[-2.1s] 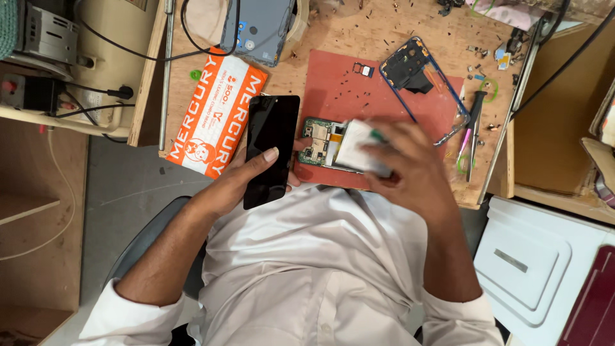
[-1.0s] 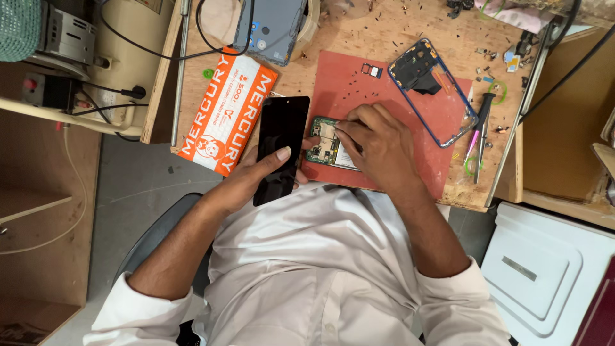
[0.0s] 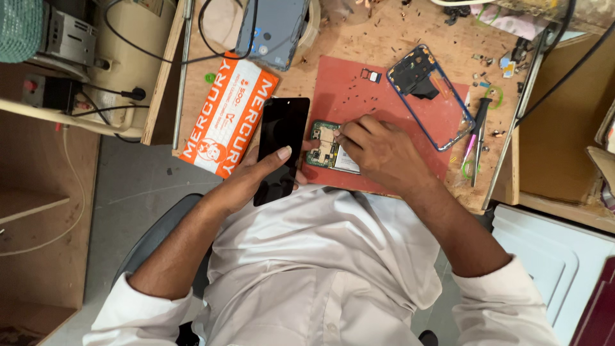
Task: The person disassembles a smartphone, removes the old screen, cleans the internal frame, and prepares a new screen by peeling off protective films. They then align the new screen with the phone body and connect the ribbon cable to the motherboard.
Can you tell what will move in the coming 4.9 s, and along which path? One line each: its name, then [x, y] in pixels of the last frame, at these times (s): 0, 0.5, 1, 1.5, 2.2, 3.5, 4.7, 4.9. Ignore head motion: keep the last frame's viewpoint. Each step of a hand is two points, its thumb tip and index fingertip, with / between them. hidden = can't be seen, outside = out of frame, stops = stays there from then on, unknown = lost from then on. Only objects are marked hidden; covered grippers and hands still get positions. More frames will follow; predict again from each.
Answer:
black phone screen with ribbon cable: [282, 151] [283, 148] [284, 148] [298, 172] [322, 208] [410, 159] [415, 162] [416, 163]
left hand: [289, 148]/[313, 146] [291, 147]/[314, 144] [292, 150]/[314, 145] [309, 177]/[324, 175] [311, 169]/[331, 181] [333, 149]/[329, 143] [309, 131]/[308, 124] [309, 131]/[309, 124]
right hand: [350, 149]/[341, 139] [360, 140]/[340, 130] [347, 151]/[345, 140] [343, 180]/[333, 147] [357, 205]/[335, 183] [337, 168]/[342, 158] [348, 164]/[338, 149] [348, 164]/[337, 149]

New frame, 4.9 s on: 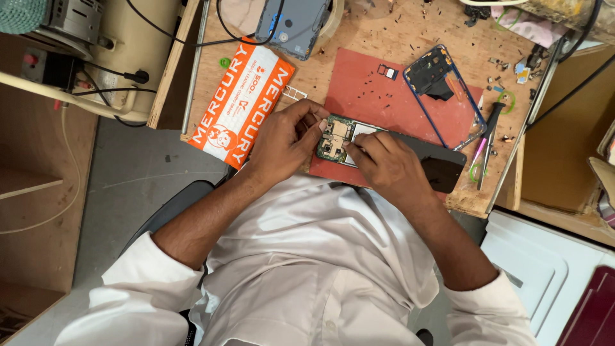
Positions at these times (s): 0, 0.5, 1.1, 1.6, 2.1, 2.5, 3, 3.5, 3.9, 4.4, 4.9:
left hand: [323, 124]/[323, 118] [324, 130]/[324, 125] [332, 161]/[341, 118] [330, 168]/[334, 129] [328, 169]/[340, 149] [330, 170]/[339, 151] [332, 168]/[339, 158] stops
right hand: [359, 160]/[349, 145] [353, 159]/[355, 157] [343, 194]/[343, 188] [352, 176]/[344, 174] [359, 173]/[351, 174] stops

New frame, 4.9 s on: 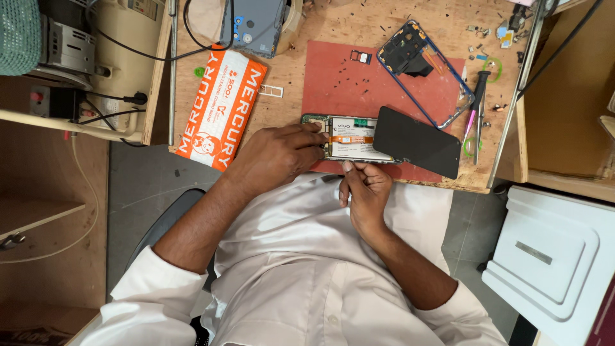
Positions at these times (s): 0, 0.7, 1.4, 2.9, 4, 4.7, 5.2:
black phone screen with ribbon cable: [417, 142] [417, 142] [417, 142] [417, 142] [417, 142] [404, 144] [400, 147]
left hand: [316, 161]/[318, 151] [317, 163]/[318, 152] [315, 160]/[317, 151] [315, 160]/[318, 153] [310, 160]/[314, 155] [316, 151]/[315, 151] [312, 149]/[314, 145]
right hand: [347, 163]/[339, 166] [346, 164]/[340, 166] [347, 164]/[340, 168] [347, 164]/[342, 169] [344, 171]/[338, 170] [420, 176]/[467, 124] [423, 172]/[477, 134]

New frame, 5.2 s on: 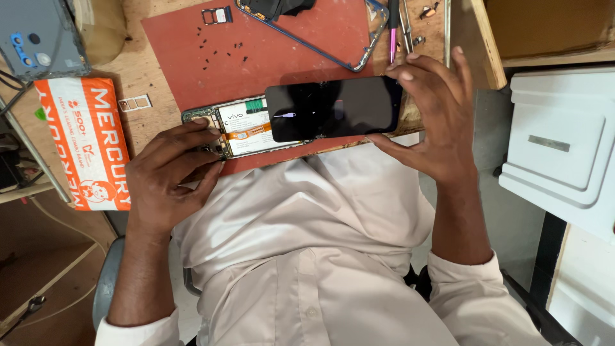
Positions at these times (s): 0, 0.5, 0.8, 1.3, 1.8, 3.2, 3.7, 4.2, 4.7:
black phone screen with ribbon cable: [333, 109] [335, 111] [336, 110] [335, 106] [328, 109] [333, 107] [335, 112] [336, 111] [304, 128]
opened phone body with green motherboard: [244, 127] [245, 126] [244, 128] [242, 128] [244, 128] [250, 127] [246, 134] [174, 158] [56, 184]
white Vivo battery: [250, 126] [250, 126] [250, 126] [250, 126] [250, 126] [250, 126] [250, 126] [191, 154] [87, 202]
left hand: [219, 158]/[215, 156] [220, 158]/[216, 156] [219, 154]/[215, 152] [202, 140]/[197, 127] [214, 121]/[204, 121] [222, 137]/[214, 133] [233, 172]/[206, 115] [192, 193]/[98, 147] outside/[21, 117]
right hand: [364, 134]/[400, 74] [366, 135]/[409, 83] [366, 138]/[408, 83] [360, 140]/[392, 70] [358, 148]/[385, 86] [339, 152]/[346, 88] [342, 146]/[349, 92] [340, 148]/[347, 87] [308, 162]/[319, 109]

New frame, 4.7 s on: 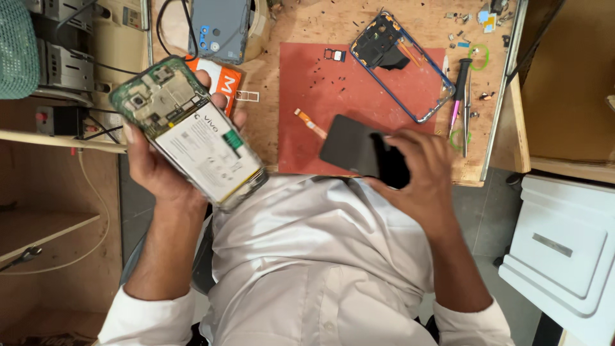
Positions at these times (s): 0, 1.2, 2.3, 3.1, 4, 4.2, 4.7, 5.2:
black phone screen with ribbon cable: [367, 152] [352, 142] [332, 145] stops
opened phone body with green motherboard: [188, 133] [191, 147] [192, 144] [193, 144] [195, 145] [194, 144] [196, 150] [184, 143]
white Vivo battery: [207, 153] [203, 162] [203, 160] [205, 160] [207, 160] [206, 160] [209, 165] [202, 157]
blue phone mid-frame: [402, 66] [402, 66] [398, 86] [384, 99] [392, 93] [388, 93] [361, 101] [241, 137]
black motherboard cover plate: [381, 45] [381, 45] [381, 51] [368, 66] [365, 69] [363, 67] [341, 69] [341, 69]
left hand: [128, 132]/[185, 79] [131, 127]/[192, 89] [133, 127]/[195, 92] [140, 127]/[197, 94] [141, 127]/[200, 95] [141, 128]/[200, 96] [176, 148]/[212, 102] [207, 159]/[206, 110]
right hand: [364, 180]/[390, 138] [357, 169]/[368, 120] [385, 72]/[383, 49] [397, 73]/[376, 76] [382, 66]/[384, 59] [366, 106]/[389, 46] [326, 125]/[350, 36] [213, 167]/[221, 49]

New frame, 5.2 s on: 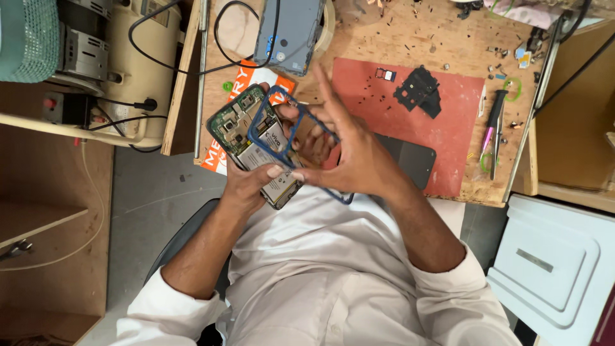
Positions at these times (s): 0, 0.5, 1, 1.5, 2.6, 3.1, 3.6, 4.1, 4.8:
opened phone body with green motherboard: [256, 146] [241, 141] [243, 140] [270, 154] [261, 152] [271, 150] [316, 222] [240, 120] [234, 104]
white Vivo battery: [268, 161] [254, 156] [255, 153] [276, 181] [270, 180] [277, 171] [312, 235] [237, 131] [233, 113]
blue phone mid-frame: [306, 144] [283, 148] [282, 148] [304, 173] [296, 157] [312, 149] [460, 153] [455, 170] [395, 137]
blue phone back cover with grey inside: [288, 29] [288, 29] [328, 45] [314, 166] [295, 155] [312, 147] [460, 154] [456, 170] [396, 137]
left hand: [284, 165]/[274, 115] [257, 157]/[259, 99] [254, 159]/[251, 86] [281, 181]/[285, 122] [273, 173]/[278, 117] [278, 161]/[278, 111] [327, 216]/[340, 197] [244, 126]/[224, 93] [255, 121]/[207, 92]
right hand: [293, 173]/[321, 61] [315, 120]/[321, 88] [368, 63]/[357, 62] [311, 140]/[317, 94] [279, 173]/[282, 123] [308, 187]/[308, 130] [439, 174]/[467, 137] [430, 191]/[463, 153] [375, 163]/[404, 115]

